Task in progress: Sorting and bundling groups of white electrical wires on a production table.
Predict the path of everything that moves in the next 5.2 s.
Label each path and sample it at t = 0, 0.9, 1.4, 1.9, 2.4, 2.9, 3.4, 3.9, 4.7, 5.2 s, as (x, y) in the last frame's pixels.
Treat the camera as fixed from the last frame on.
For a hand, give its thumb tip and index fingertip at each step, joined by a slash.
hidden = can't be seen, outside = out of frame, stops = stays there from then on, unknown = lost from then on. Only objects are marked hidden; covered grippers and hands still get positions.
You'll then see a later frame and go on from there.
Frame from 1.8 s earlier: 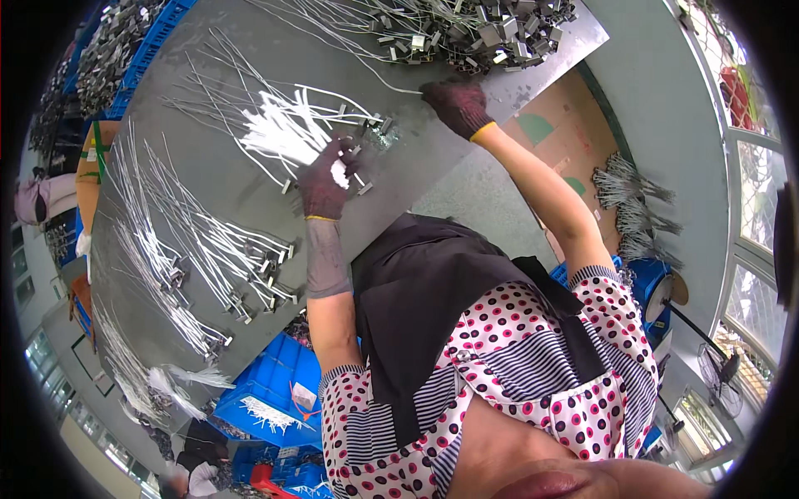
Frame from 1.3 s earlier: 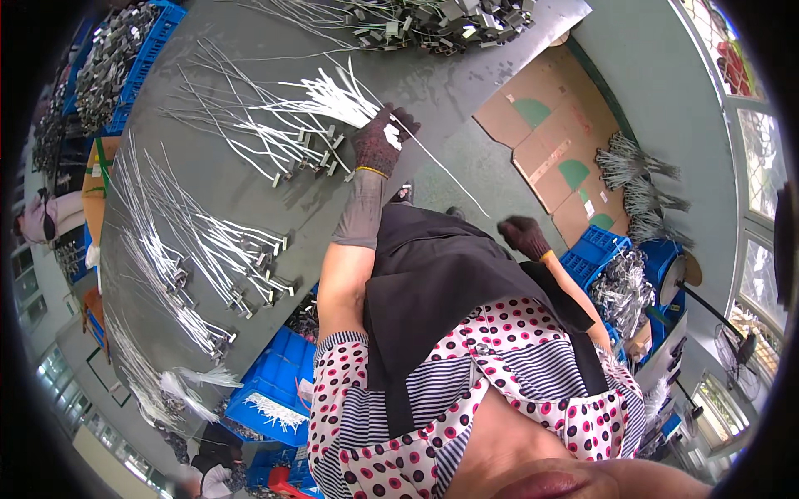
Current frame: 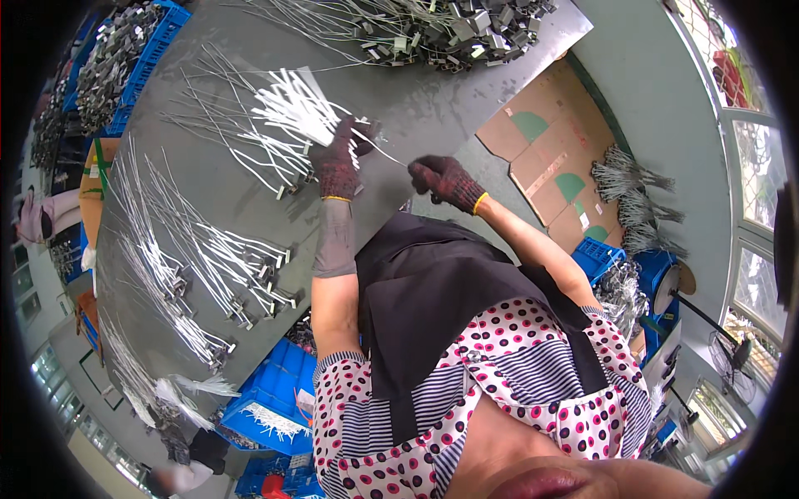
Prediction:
bundle of white sleeving tubes: (306, 112) (314, 165) (301, 157) (334, 76) (289, 110) (323, 108) (356, 113) (363, 101) (344, 106) (380, 119)
wire with metal end block: (350, 128) (299, 93) (299, 93) hidden hidden hidden hidden hidden hidden hidden
wire with metal end block: hidden hidden hidden hidden (321, 53) (317, 52) (376, 92) (466, 160) (453, 164) (376, 95)
left hand: (351, 138)/(347, 119) (355, 195)/(363, 188) (351, 175)/(360, 182) (351, 107)/(353, 118) (324, 123)/(326, 132) (360, 118)/(365, 116) (391, 127)/(393, 128) (405, 113)/(405, 114) (387, 100)/(389, 98) (428, 133)/(432, 131)
right hand: (413, 166)/(412, 173) (380, 68)/(374, 57) (375, 31)/(385, 36) (387, 67)/(384, 55) (394, 41)/(403, 34) (401, 88)/(403, 82) (448, 135)/(442, 149) (525, 261)/(534, 270) (551, 277)/(546, 275) (456, 169)/(464, 180)

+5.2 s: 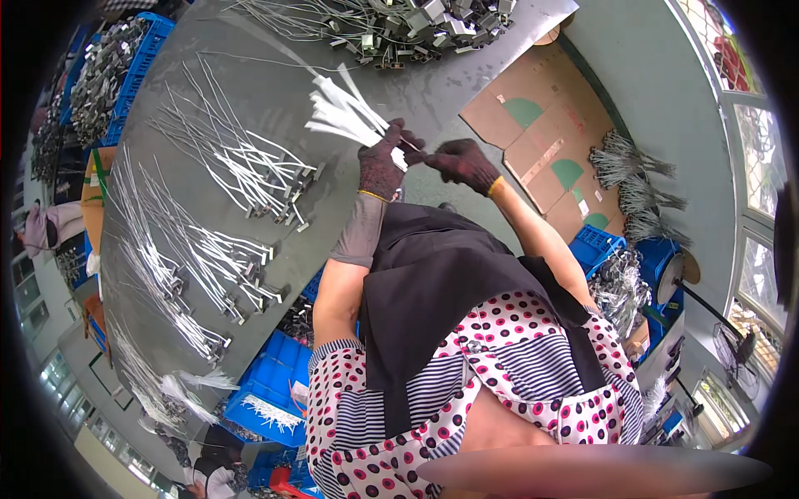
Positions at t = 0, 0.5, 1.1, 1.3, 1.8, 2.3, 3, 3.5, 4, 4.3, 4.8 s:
bundle of white sleeving tubes: (350, 117) (331, 104) (289, 104) (312, 110) (367, 105) (385, 105) (364, 120) (337, 109) (287, 128) (338, 119) (388, 105)
wire with metal end block: (340, 95) (294, 59) (263, 50) (266, 68) stops
wire with metal end block: hidden hidden hidden (389, 50) (411, 73) (466, 165) (415, 139) (304, 62) (268, 108) stops
wire with metal end block: hidden hidden hidden hidden hidden hidden hidden hidden hidden (408, 61) (458, 182)
left hand: (398, 127)/(404, 125) (365, 119)/(367, 121) (319, 123)/(320, 127) (352, 120)/(350, 122) (410, 129)/(408, 131) (428, 116)/(431, 116) (410, 132)/(414, 129) (381, 129)/(386, 132) (346, 135)/(339, 131) (391, 131)/(387, 129) (429, 123)/(430, 125)
right hand: (430, 162)/(440, 172) (361, 112)/(360, 123) (412, 82)/(412, 72) (397, 76)/(395, 81) (431, 122)/(428, 121) (514, 289)/(513, 291) (496, 215)/(492, 214) (368, 94)/(375, 109) (388, 62)/(403, 70) (430, 122)/(430, 117) (512, 290)/(509, 280)

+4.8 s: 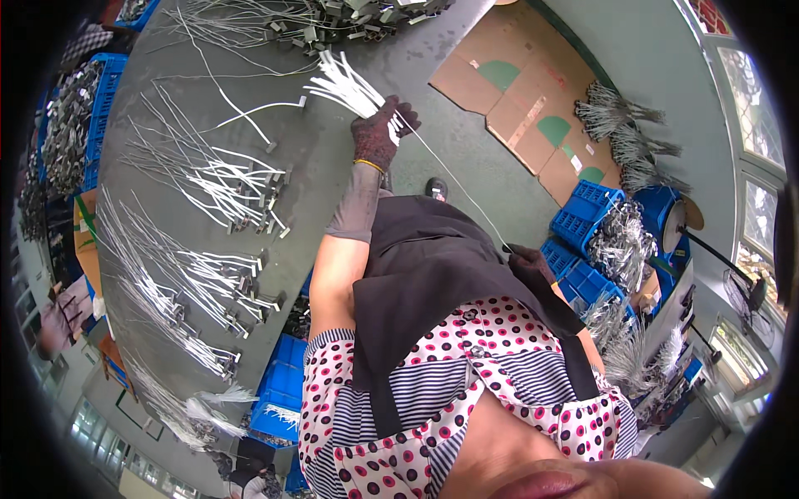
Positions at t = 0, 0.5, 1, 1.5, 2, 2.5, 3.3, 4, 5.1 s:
bundle of white sleeving tubes: (350, 91) (281, 116) (352, 122) (279, 145) (250, 138) (265, 196) (218, 262) (338, 276) (382, 394)
wire with metal end block: (437, 158) (415, 144) (316, 102) (295, 141) (219, 63) (210, 96) hidden hidden hidden
left hand: (396, 102)/(398, 104) (318, 99)/(320, 92) (399, 133)/(404, 126) (326, 138)/(331, 135) (286, 139)/(297, 140) (300, 198)/(308, 198) (257, 274)/(259, 266) (384, 264)/(367, 269) (407, 390)/(398, 382)
right hand: (512, 261)/(508, 251) (529, 244)/(523, 240) (446, 167)/(442, 169) (408, 156)/(402, 159) (293, 73)/(295, 71) (266, 152)/(258, 115) (253, 233)/(248, 228) (375, 298)/(379, 287) (407, 383)/(402, 379)

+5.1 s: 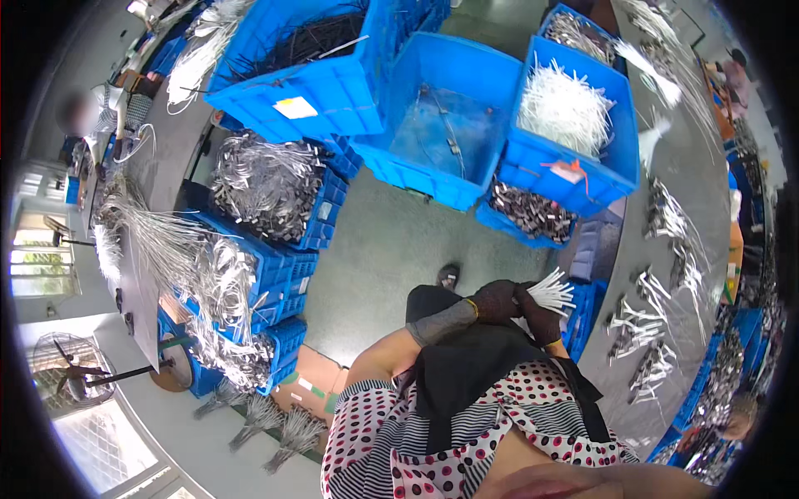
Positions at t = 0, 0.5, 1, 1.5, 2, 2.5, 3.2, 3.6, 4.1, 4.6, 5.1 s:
bundle of white sleeving tubes: (547, 294) (478, 202) (190, 134) (209, 60) (179, 100) (213, 176) (244, 357) outside outside (240, 492) (209, 450)
blue bin of black tubes: (306, 60) (306, 60) (306, 60) (312, 70) (309, 96) (332, 132) (295, 227) (237, 376) (250, 422) (220, 404) (210, 373)
left hand: (524, 312)/(525, 300) (476, 229)/(475, 218) (210, 132)/(206, 139) (228, 72)/(232, 64) (209, 112)/(209, 100) (233, 193)/(230, 189) (261, 334)/(267, 332) (278, 469)/(278, 462) outside/(302, 496) (244, 473)/(245, 469) (213, 435)/(220, 434)
right hand: (517, 305)/(516, 293) (495, 219)/(489, 208) (399, 25)/(405, 27) (394, 8)/(404, 9) (393, 16)/(400, 10) (396, 59)/(399, 54) (351, 121)/(343, 97) (208, 315)/(193, 298) (206, 396)/(200, 390) (192, 372)/(191, 367) (199, 349)/(194, 340)

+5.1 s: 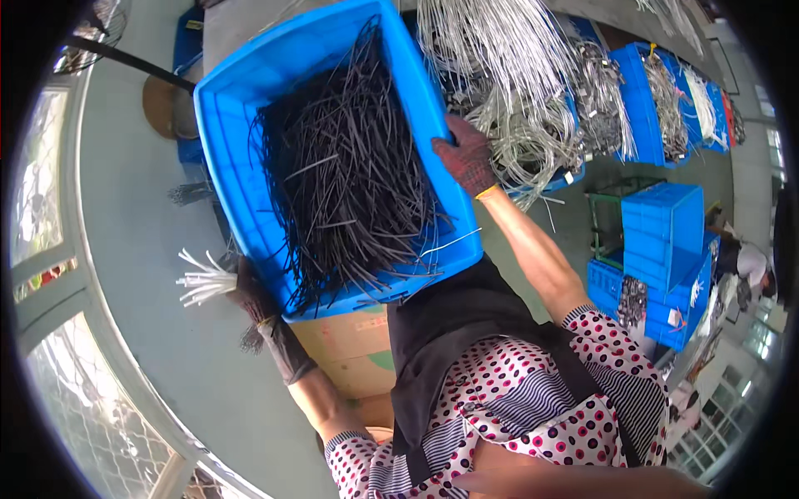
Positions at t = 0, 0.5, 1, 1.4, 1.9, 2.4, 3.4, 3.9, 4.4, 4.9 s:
bundle of white sleeving tubes: (210, 279) (219, 250) (369, 264) (570, 315) (594, 365) (576, 425) (532, 470) (537, 463) (549, 477) (566, 473)
blue bin of black tubes: (340, 162) (338, 184) (500, 463) stops
wire with metal end block: hidden hidden hidden hidden hidden hidden (529, 472) (536, 483) (533, 463) (545, 460)
left hand: (241, 258)/(255, 264) (240, 243)/(230, 244) (410, 283)/(402, 261) (566, 331)/(565, 327) (564, 383)/(564, 378) (562, 428)/(555, 428) (530, 463)/(527, 461) (533, 459)/(530, 457) (540, 475)/(537, 475) (553, 476)/(550, 472)
right hand: (436, 139)/(439, 120) (428, 145)/(441, 131) (519, 277)/(520, 277) (522, 356)/(522, 352) (523, 378)/(520, 377) (514, 454)/(512, 457) (516, 455)/(513, 455) (541, 464)/(539, 460) (525, 419)/(523, 410) (521, 409)/(518, 400)

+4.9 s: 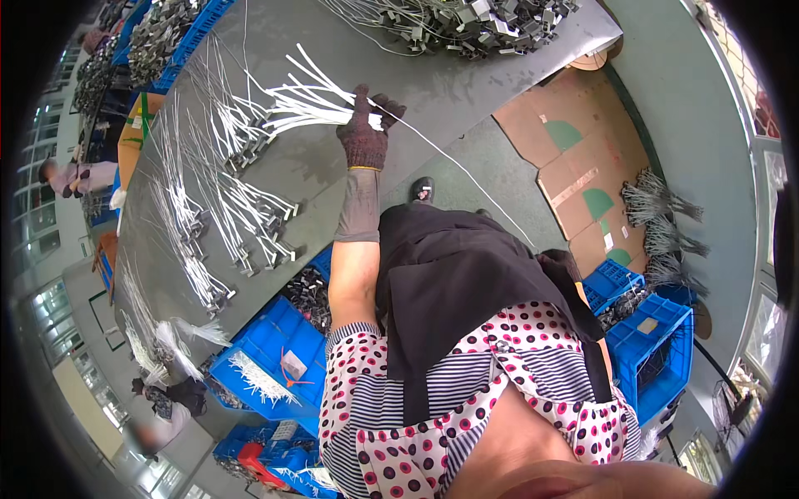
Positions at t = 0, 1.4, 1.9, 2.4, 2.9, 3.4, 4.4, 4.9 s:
bundle of white sleeving tubes: (322, 105) (354, 74) (360, 74) (264, 141) (271, 144) (266, 144) (333, 130) (345, 96)
wire with metal end block: (431, 143) (349, 65) (340, 56) (319, 42) stops
left hand: (362, 92)/(365, 91) (391, 88)/(394, 96) (380, 92)/(385, 98) (300, 117)/(310, 118) (298, 119)/(301, 112) (292, 120)/(297, 114) (366, 153)/(376, 155) (379, 105)/(383, 111)
right hand: (539, 257)/(541, 260) (420, 109)/(415, 112) (391, 77)/(402, 80) (277, 83)/(287, 78) (271, 91)/(286, 85) (284, 108)/(294, 105) (435, 60)/(436, 56) (450, 103)/(450, 96)

